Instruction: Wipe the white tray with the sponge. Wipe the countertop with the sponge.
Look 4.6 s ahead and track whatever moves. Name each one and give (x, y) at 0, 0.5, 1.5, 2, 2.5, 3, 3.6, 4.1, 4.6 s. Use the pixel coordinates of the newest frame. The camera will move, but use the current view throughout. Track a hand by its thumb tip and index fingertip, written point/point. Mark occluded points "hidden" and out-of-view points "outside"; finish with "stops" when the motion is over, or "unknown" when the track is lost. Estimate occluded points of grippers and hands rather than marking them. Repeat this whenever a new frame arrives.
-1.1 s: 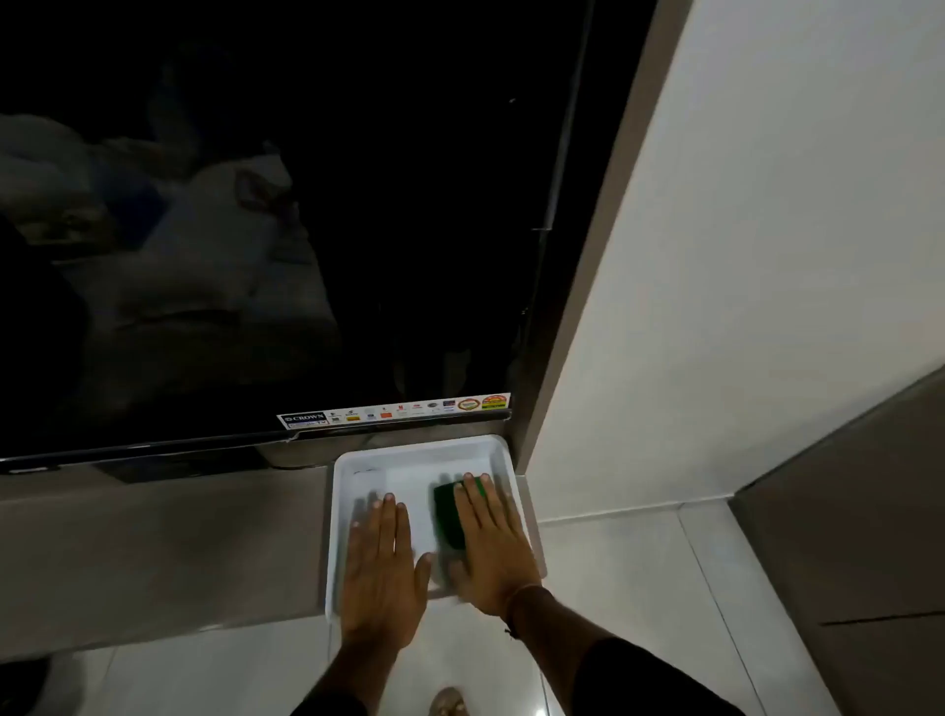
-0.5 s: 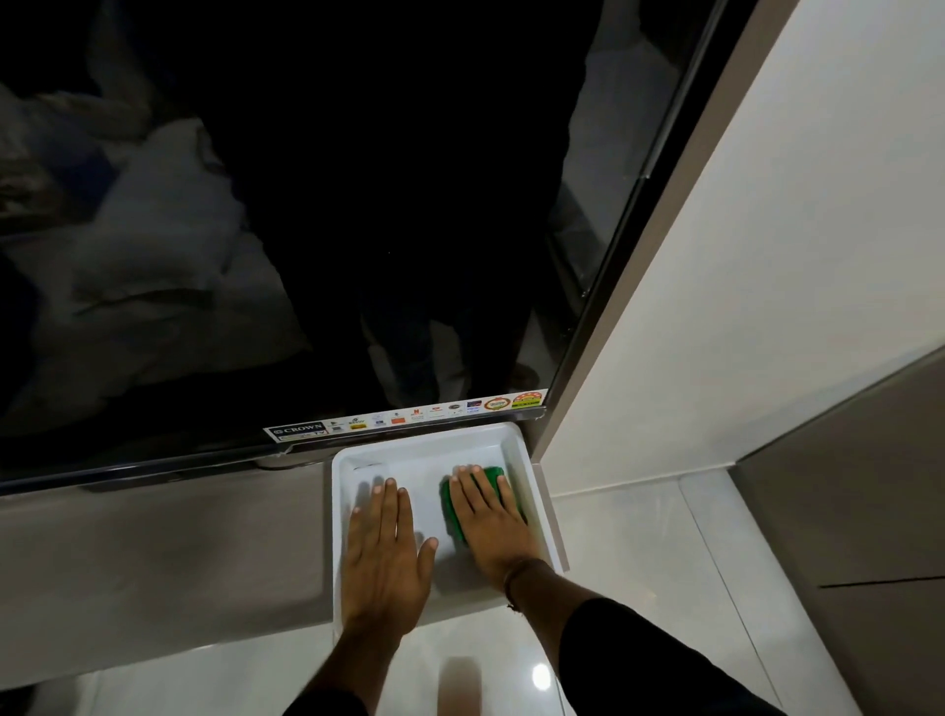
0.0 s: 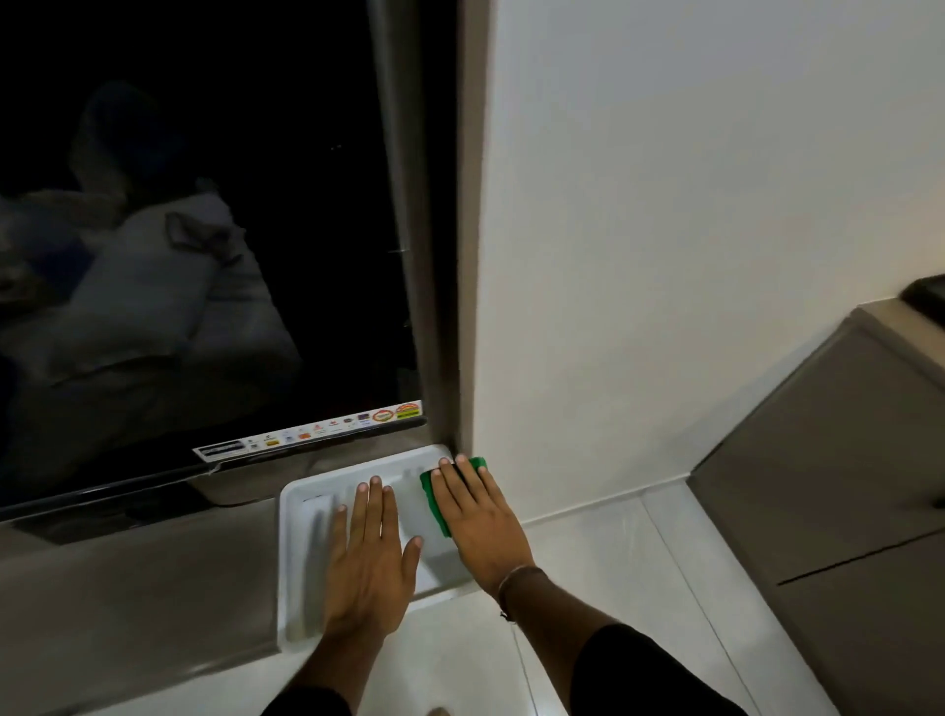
green sponge: (453, 493) (899, 537) outside outside outside outside outside outside outside
left hand: (432, 528)/(395, 493) (883, 568)/(800, 490) outside outside outside outside stops
right hand: (468, 521)/(454, 468) (908, 569)/(899, 500) outside outside outside outside outside outside outside

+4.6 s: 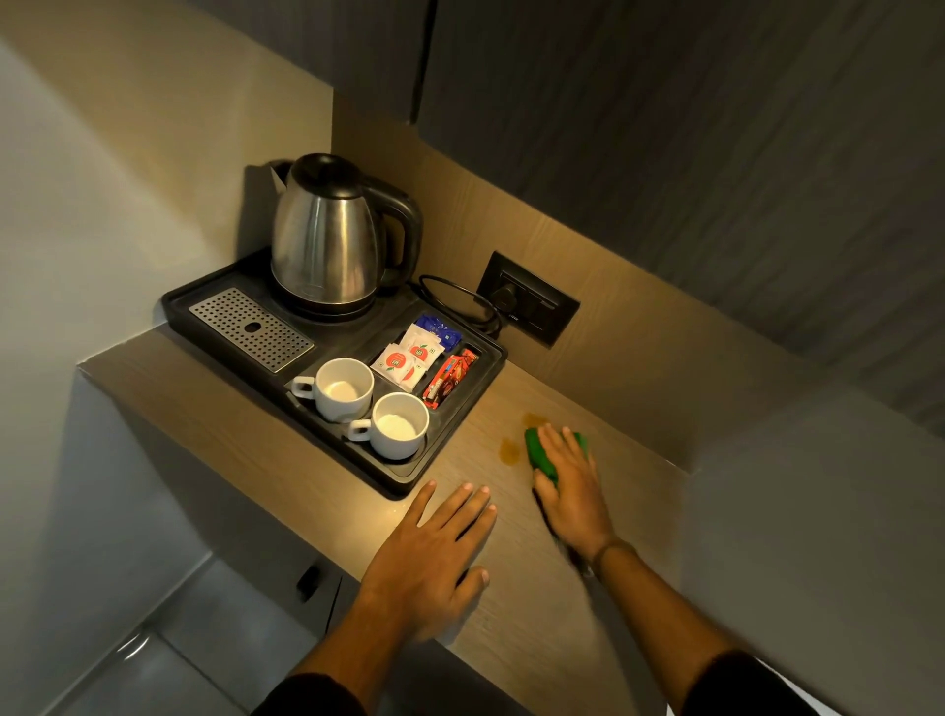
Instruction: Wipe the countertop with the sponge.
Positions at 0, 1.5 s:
green sponge: (552, 452) (557, 496)
right hand: (542, 482)/(544, 434) (559, 522)/(547, 471)

